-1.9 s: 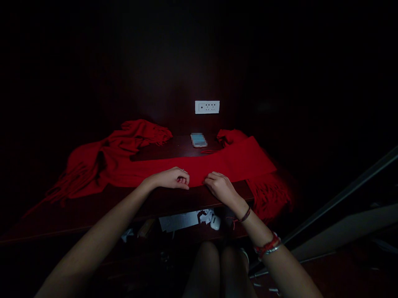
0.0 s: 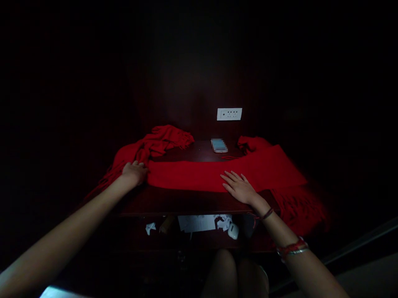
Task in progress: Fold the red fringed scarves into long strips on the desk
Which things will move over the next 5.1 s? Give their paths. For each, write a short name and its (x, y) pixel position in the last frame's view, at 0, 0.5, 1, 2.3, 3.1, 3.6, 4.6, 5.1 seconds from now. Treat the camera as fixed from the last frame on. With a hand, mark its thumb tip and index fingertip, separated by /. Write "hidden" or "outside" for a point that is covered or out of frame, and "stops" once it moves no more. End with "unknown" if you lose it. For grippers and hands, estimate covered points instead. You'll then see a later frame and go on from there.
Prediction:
red fringed scarf: (196, 175) (202, 178) (198, 177) (207, 176) (201, 176) (210, 176) (200, 176) (199, 175)
left hand: (146, 178)/(153, 172) (205, 173)/(205, 165) (193, 167)/(187, 160) (202, 170)/(201, 163) (189, 166)/(185, 160) (205, 180)/(206, 170) (196, 165)/(196, 161) (196, 162)/(196, 162)

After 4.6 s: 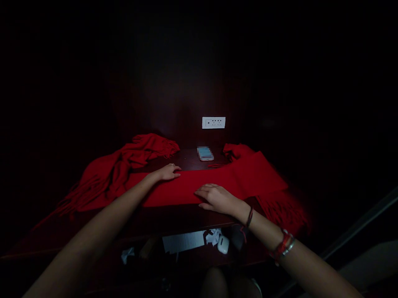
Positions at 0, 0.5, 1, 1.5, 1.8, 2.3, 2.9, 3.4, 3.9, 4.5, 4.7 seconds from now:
red fringed scarf: (185, 187) (184, 186) (179, 183) (181, 180) (187, 184) (200, 163) (245, 175) (236, 186) (196, 185) stops
left hand: (181, 175)/(181, 171) (181, 173)/(181, 172) (177, 172)/(177, 172) (182, 168)/(186, 165) (188, 169)/(190, 166) (202, 145)/(204, 138) (257, 150)/(258, 145) (237, 175)/(239, 170) (155, 193)/(146, 174) (140, 179)/(138, 163) (152, 194)/(152, 172)
right hand: (200, 205)/(195, 196) (190, 205)/(190, 199) (182, 200)/(181, 200) (193, 192)/(190, 191) (200, 191)/(196, 191) (223, 173)/(214, 171) (284, 179)/(279, 180) (265, 184)/(259, 179) (207, 189)/(204, 175) (212, 185)/(211, 174) (214, 184)/(213, 174)

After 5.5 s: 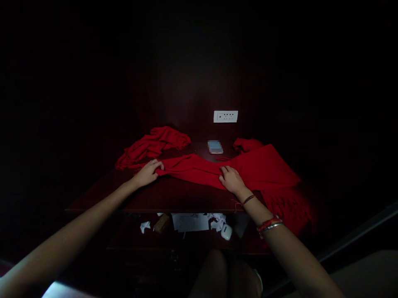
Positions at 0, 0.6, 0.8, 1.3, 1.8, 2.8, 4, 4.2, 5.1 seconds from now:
left hand: (159, 173)/(164, 171) (139, 160)/(142, 156) (121, 163)/(125, 160) (182, 164)/(182, 157) (142, 164)/(147, 163) (165, 182)/(174, 180) (207, 185)/(215, 183) (209, 186)/(216, 182) (211, 184)/(215, 184)
right hand: (221, 175)/(221, 169) (221, 175)/(221, 170) (222, 175)/(221, 170) (223, 171)/(224, 166) (229, 177)/(224, 169) (237, 192)/(234, 190) (231, 186)/(228, 188) (231, 186)/(229, 188) (238, 184)/(234, 180)

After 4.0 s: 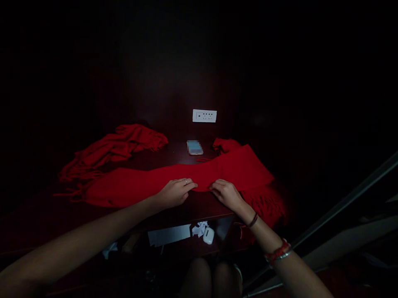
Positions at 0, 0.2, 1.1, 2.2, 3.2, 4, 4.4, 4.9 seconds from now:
red fringed scarf: (187, 173) (187, 172) (184, 173) (184, 175) (184, 176) (183, 181) stops
left hand: (188, 191)/(197, 187) (189, 191)/(197, 186) (192, 189)/(196, 189) (195, 195)/(197, 195) (189, 195)/(191, 197) (113, 201)/(121, 199) (102, 206)/(112, 205) (65, 214)/(67, 206)
right hand: (213, 190)/(210, 192) (213, 190)/(211, 191) (220, 186)/(215, 182) (214, 196)/(210, 191) (207, 196)/(203, 197) stops

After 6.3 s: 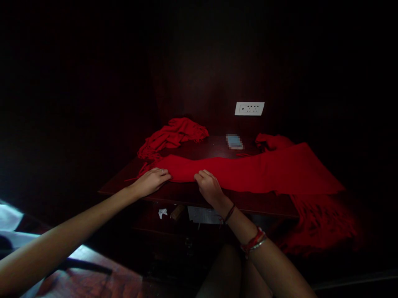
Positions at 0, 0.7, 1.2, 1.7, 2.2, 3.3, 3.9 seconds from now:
red fringed scarf: (227, 175) (227, 171) (229, 171) (230, 170) (237, 167) (228, 167) (228, 167)
left hand: (167, 180)/(171, 180) (152, 179)/(163, 183) (162, 180)/(168, 183) (156, 181)/(163, 186) (177, 155)/(177, 155) (168, 156)/(162, 158) (163, 153)/(165, 149)
right hand: (197, 180)/(195, 182) (216, 186)/(210, 188) (219, 186)/(213, 186) (221, 187)/(213, 189) (218, 175)/(210, 175) (210, 177)/(209, 169) (210, 177)/(210, 170)

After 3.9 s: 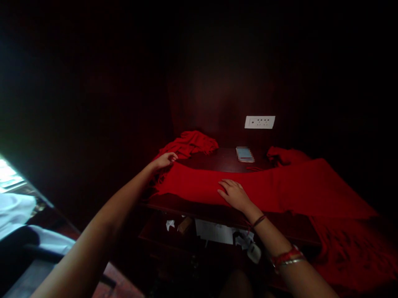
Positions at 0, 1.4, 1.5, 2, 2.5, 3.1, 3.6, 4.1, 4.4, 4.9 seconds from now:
left hand: (174, 164)/(176, 160) (175, 169)/(172, 166) (175, 170)/(172, 165) (169, 169)/(167, 164) unknown

